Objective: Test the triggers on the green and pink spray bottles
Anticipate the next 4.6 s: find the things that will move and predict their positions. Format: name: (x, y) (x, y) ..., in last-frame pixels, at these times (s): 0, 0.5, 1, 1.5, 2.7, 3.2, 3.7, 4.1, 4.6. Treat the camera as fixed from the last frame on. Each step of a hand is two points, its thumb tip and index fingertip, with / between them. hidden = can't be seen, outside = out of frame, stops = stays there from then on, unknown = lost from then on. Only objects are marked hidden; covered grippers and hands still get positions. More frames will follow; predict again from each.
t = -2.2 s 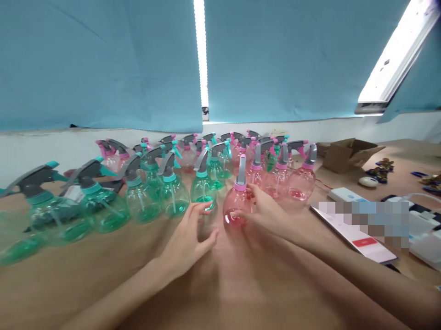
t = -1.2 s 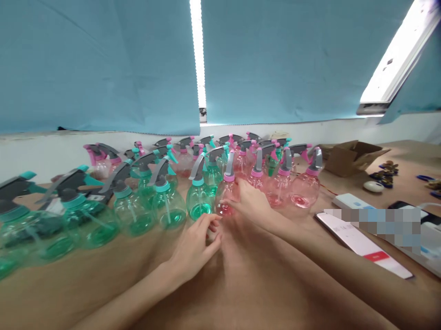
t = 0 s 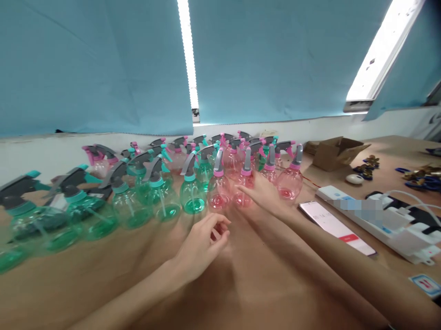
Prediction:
pink spray bottle with grey trigger head: (245, 184) (239, 221) (196, 242) (186, 242) (185, 243) (185, 244) (188, 247) stops
left hand: (225, 233)/(229, 230) (242, 227)/(232, 198) (203, 219)/(203, 193) (194, 228)/(204, 195) (197, 224)/(205, 199) (195, 224)/(201, 211) unknown
right hand: (239, 185)/(248, 176) (237, 230)/(242, 218) (181, 291)/(196, 232) (225, 245)/(222, 222) (224, 252)/(222, 223) stops

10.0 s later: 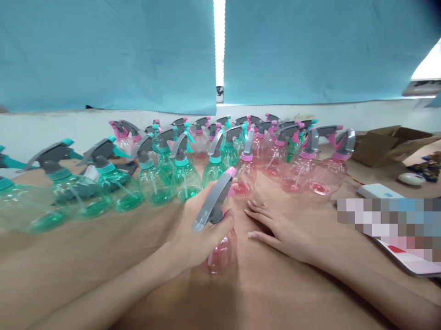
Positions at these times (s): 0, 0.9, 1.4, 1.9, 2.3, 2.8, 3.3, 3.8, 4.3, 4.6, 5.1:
pink spray bottle with grey trigger head: (218, 231) (218, 233) (219, 231) (220, 231) (219, 230) (220, 231) (219, 231) (215, 235) (217, 232) (217, 230) (250, 221)
left hand: (224, 210)/(231, 202) (226, 213)/(225, 209) (225, 212)/(229, 205) (226, 213)/(229, 206) (225, 213)/(227, 208) (225, 213)/(228, 205) (224, 214)/(226, 209) (222, 219)/(223, 212) (221, 217)/(228, 210) (222, 214)/(232, 189) (258, 199)/(257, 178)
right hand: (250, 237)/(245, 210) (250, 237)/(245, 210) (251, 237)/(244, 210) (250, 237)/(244, 210) (250, 237)/(244, 210) (251, 236)/(244, 210) (250, 237)/(245, 210) (250, 237)/(245, 210) (250, 236)/(245, 210) (250, 237)/(244, 210) (270, 251)/(260, 208)

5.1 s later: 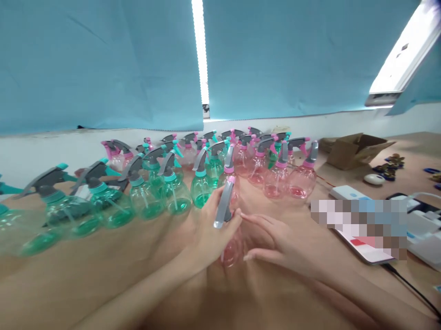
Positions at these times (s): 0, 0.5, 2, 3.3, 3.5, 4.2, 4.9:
pink spray bottle with grey trigger head: (229, 229) (267, 204) (253, 179) stops
pink spray bottle with grey trigger head: (278, 176) (278, 176) (278, 176) (274, 213) (248, 224) (183, 231) (182, 234)
left hand: (236, 210)/(235, 191) (290, 193)/(271, 164) (253, 202)/(254, 199) (286, 212)/(274, 182) (263, 211)/(253, 186) (183, 214)/(191, 193) (184, 217)/(188, 210)
right hand: (249, 255)/(241, 217) (266, 222)/(260, 198) (283, 180)/(285, 177) (272, 222)/(280, 217) (233, 244)/(244, 222) (201, 264)/(201, 217) (227, 244)/(225, 219)

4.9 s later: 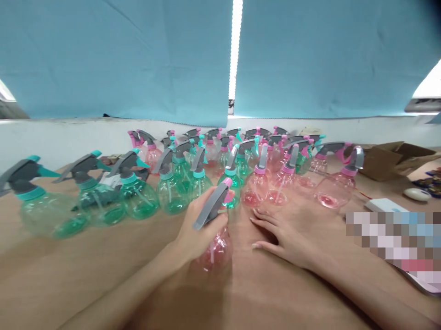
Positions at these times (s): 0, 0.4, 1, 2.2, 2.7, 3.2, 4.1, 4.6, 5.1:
left hand: (222, 215)/(226, 207) (225, 213)/(232, 199) (223, 215)/(231, 198) (223, 213)/(226, 210) (222, 218)/(230, 206) (226, 217)/(234, 191) (224, 215)/(230, 207) stops

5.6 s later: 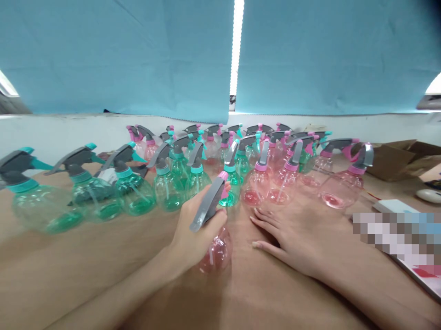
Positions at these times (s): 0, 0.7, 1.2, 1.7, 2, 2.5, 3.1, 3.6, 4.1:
left hand: (220, 211)/(226, 206) (223, 210)/(229, 199) (223, 211)/(225, 210) (221, 213)/(227, 210) (222, 209)/(229, 201) (224, 212)/(235, 193) (223, 211)/(233, 196) (223, 212)/(230, 202) (221, 213)/(228, 203)

